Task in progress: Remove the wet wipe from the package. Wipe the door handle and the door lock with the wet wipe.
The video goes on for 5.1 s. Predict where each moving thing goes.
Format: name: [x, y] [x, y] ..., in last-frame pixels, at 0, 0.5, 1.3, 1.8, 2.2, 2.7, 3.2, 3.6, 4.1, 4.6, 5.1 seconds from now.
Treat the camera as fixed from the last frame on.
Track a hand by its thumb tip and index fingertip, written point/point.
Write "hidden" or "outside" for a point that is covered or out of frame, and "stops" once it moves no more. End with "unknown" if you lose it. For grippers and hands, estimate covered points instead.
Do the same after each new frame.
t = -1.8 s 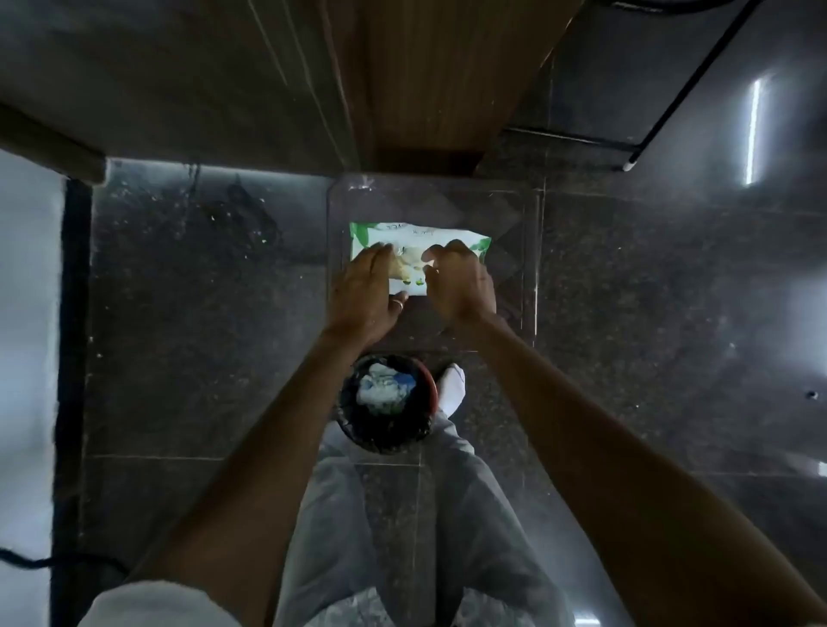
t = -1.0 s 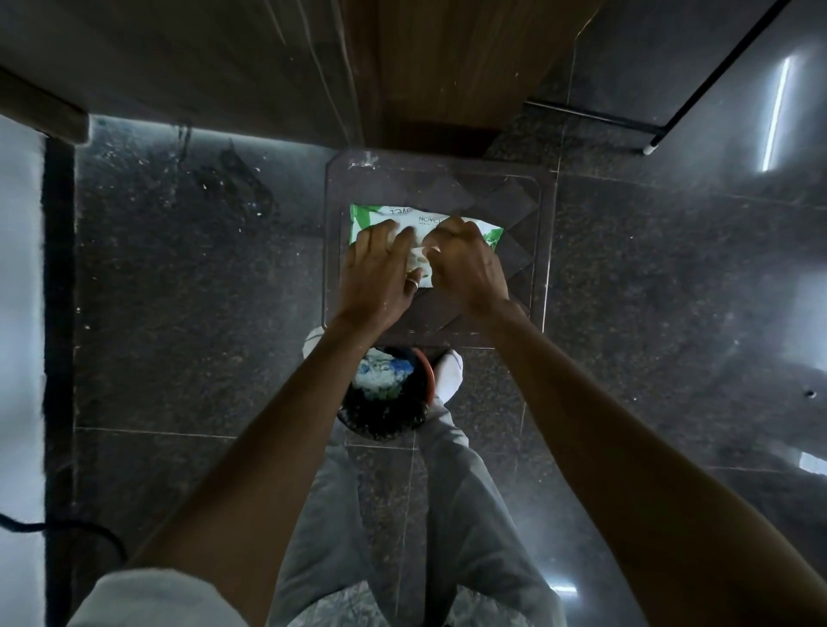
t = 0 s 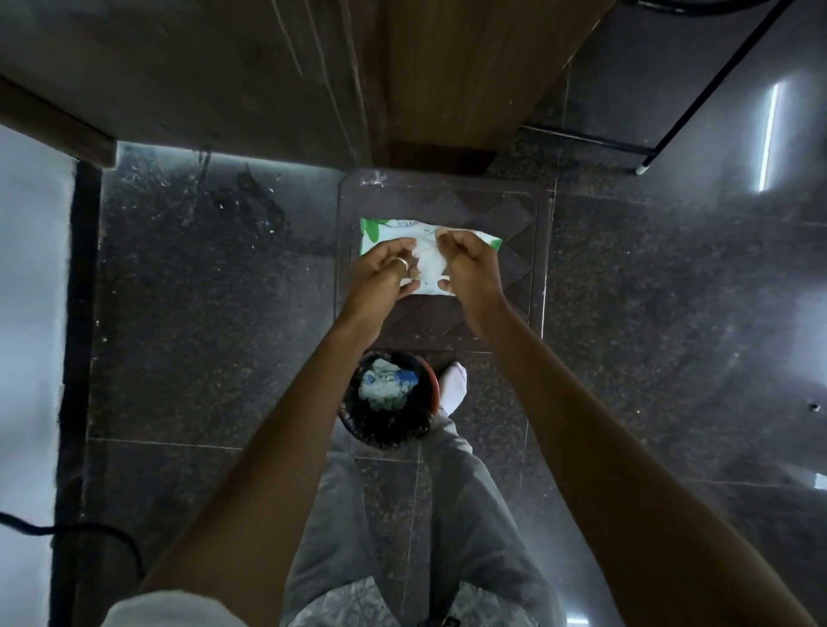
white wet wipe: [429, 260] [331, 244] outside outside outside outside hidden hidden hidden hidden hidden
left hand: [404, 261]/[416, 247] [305, 251]/[313, 240] outside outside outside unknown
right hand: [438, 235]/[432, 244] [336, 259]/[354, 238] outside outside outside outside unknown

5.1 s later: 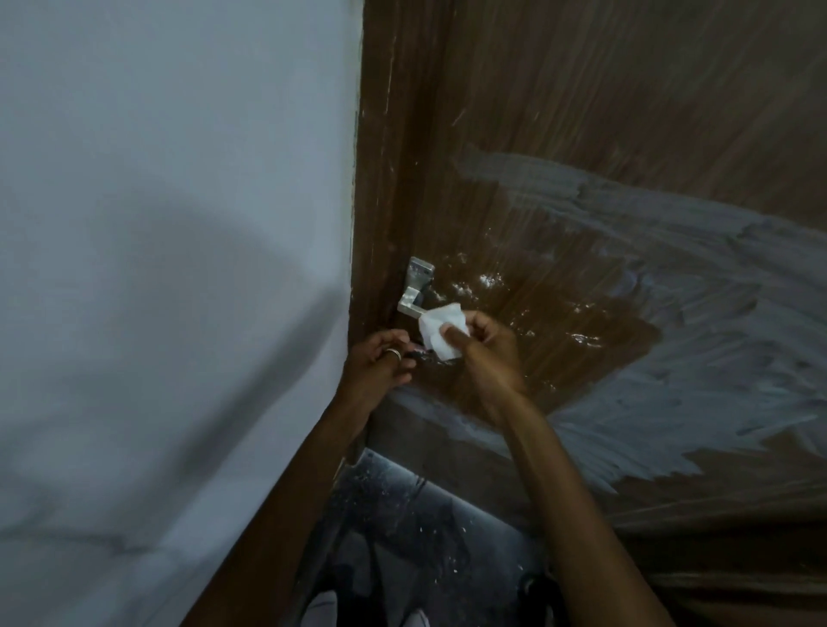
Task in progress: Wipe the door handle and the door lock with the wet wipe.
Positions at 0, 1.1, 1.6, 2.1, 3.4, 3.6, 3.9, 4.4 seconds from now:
white wet wipe: [442, 328] hidden [407, 267] [414, 268] [402, 303] [403, 284] [406, 304] [429, 307]
left hand: [402, 346]/[408, 337] [397, 324]/[396, 305] [395, 328]/[394, 308] [391, 338]/[390, 316] [382, 334]/[382, 318] [381, 334]/[381, 317] [384, 330]/[384, 317] [392, 317]/[395, 305]

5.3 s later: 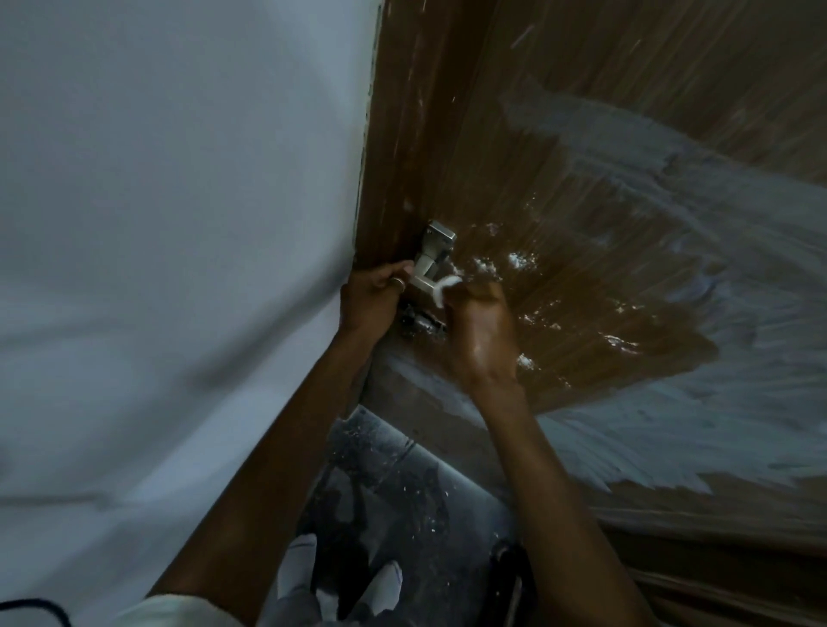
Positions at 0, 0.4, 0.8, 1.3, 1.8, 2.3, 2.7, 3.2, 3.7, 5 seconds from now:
white wet wipe: [445, 287] [452, 293] [438, 282] [408, 266] [415, 277] [437, 280] [443, 244] [421, 271] [406, 276] [410, 274]
left hand: [409, 269]/[415, 263] [400, 257]/[413, 268] [402, 260]/[414, 271] [390, 271]/[404, 274] [396, 274]/[408, 263] [397, 282]/[407, 270] [409, 282]/[416, 261] [403, 292]/[405, 272] [403, 282]/[410, 255] [403, 285]/[414, 262]
right hand: [448, 306]/[445, 295] [456, 329]/[458, 304] [440, 317]/[442, 294] [417, 296]/[417, 282] [426, 297]/[421, 278] [443, 288]/[435, 273] [450, 276]/[446, 254] [437, 279]/[427, 273] [413, 287]/[408, 275] [412, 298]/[415, 276]

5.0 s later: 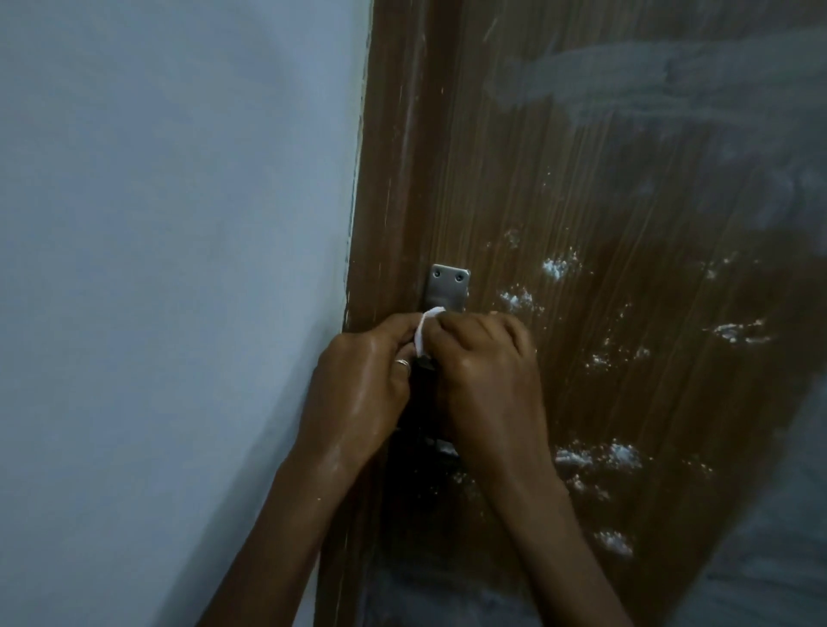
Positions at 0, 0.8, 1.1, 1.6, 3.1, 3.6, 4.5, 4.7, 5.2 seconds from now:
white wet wipe: [425, 327] [438, 375] [438, 362] [440, 363] [430, 444] [439, 444] [451, 452] [422, 445] [503, 450]
left hand: [419, 341]/[427, 308] [415, 358]/[409, 322] [412, 358]/[407, 323] [412, 359]/[408, 325] [422, 497]/[410, 451] [453, 511]/[432, 470] [431, 495]/[417, 472] [424, 504]/[415, 472] [432, 494]/[415, 470]
right hand: [435, 362]/[431, 331] [445, 407]/[445, 376] [441, 387]/[443, 357] [447, 388]/[453, 357] [438, 484]/[435, 447] [451, 467]/[444, 444] [464, 484]/[462, 448] [437, 472]/[439, 439] [519, 479]/[511, 441]

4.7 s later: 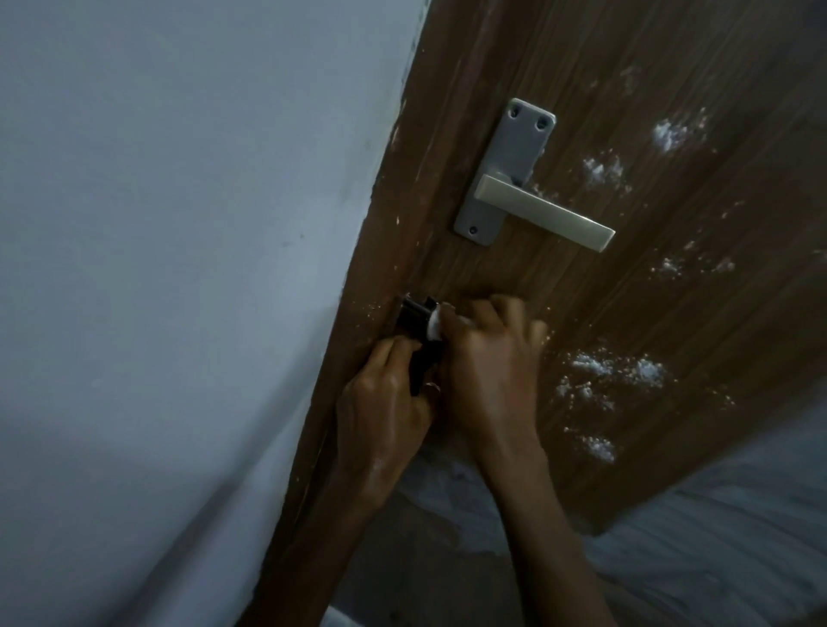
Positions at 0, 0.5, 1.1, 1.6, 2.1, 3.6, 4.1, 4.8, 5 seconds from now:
white wet wipe: [435, 322] [526, 342] [495, 349] [498, 355] [543, 377] [448, 319] [407, 306] [414, 303] [454, 309]
left hand: [425, 379]/[421, 347] [436, 371]/[422, 345] [432, 371]/[421, 346] [453, 386]/[442, 361] [452, 385]/[441, 362] [438, 393]/[437, 355] [422, 405]/[420, 363] [450, 404]/[441, 367] [449, 397]/[441, 357]
right hand: [446, 351]/[456, 320] [535, 373]/[537, 335] [507, 385]/[509, 345] [515, 395]/[514, 357] [561, 416]/[559, 374] [456, 336]/[452, 324] [424, 319]/[424, 319] [432, 302]/[420, 298] [466, 310]/[463, 298]

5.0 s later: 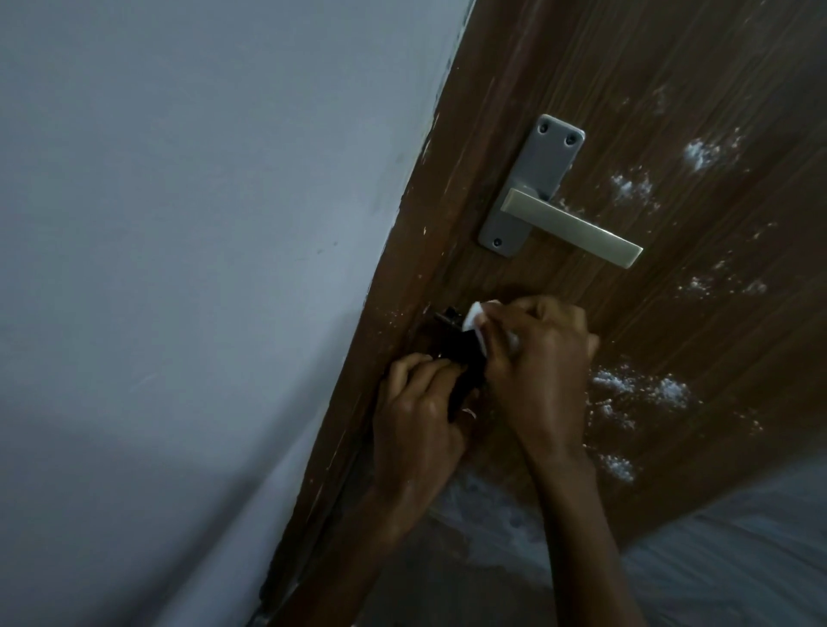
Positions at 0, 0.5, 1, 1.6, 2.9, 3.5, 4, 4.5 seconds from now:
white wet wipe: [474, 319] [472, 334] [477, 353] [431, 389] [490, 375] [491, 330] [497, 321] [499, 322]
dark sliding door bolt with hasp: [460, 341] [460, 341] [458, 366] [477, 355] [478, 344] [499, 320] [511, 301] [509, 301]
left hand: [466, 407]/[459, 367] [457, 400]/[456, 369] [418, 370]/[444, 360] [378, 367]/[439, 367] [440, 366]/[463, 343] [474, 327]/[490, 308] [477, 322]/[496, 282] [456, 331]/[485, 289]
right hand: [486, 321]/[484, 309] [477, 354]/[481, 345] [470, 387]/[479, 356] [440, 426]/[433, 400] [506, 395]/[508, 353] [495, 363]/[496, 332] [494, 355]/[508, 320] [493, 365]/[501, 327]

